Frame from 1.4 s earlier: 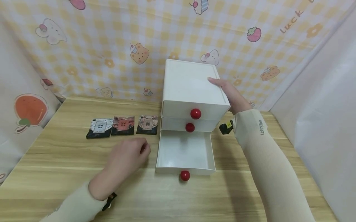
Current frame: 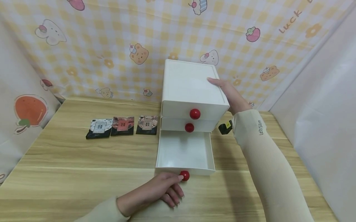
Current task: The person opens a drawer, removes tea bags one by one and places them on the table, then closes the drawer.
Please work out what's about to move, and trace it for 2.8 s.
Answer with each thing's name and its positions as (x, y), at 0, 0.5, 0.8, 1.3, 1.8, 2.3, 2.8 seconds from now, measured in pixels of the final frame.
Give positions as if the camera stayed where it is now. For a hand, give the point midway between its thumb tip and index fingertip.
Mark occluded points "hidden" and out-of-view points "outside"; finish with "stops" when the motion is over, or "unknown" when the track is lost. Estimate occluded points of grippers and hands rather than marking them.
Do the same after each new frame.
white drawer with red knob: (185, 155) (185, 156) (185, 153) (187, 147) (187, 143) (186, 139) (185, 136)
left hand: (182, 185) (188, 180) (189, 178) (190, 166) (190, 157) (189, 149) (188, 143)

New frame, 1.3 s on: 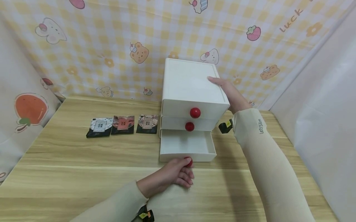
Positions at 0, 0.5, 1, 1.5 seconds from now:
white drawer with red knob: (187, 146) (187, 142) (186, 138) (185, 135)
left hand: (191, 165) (190, 156) (189, 148) (188, 142)

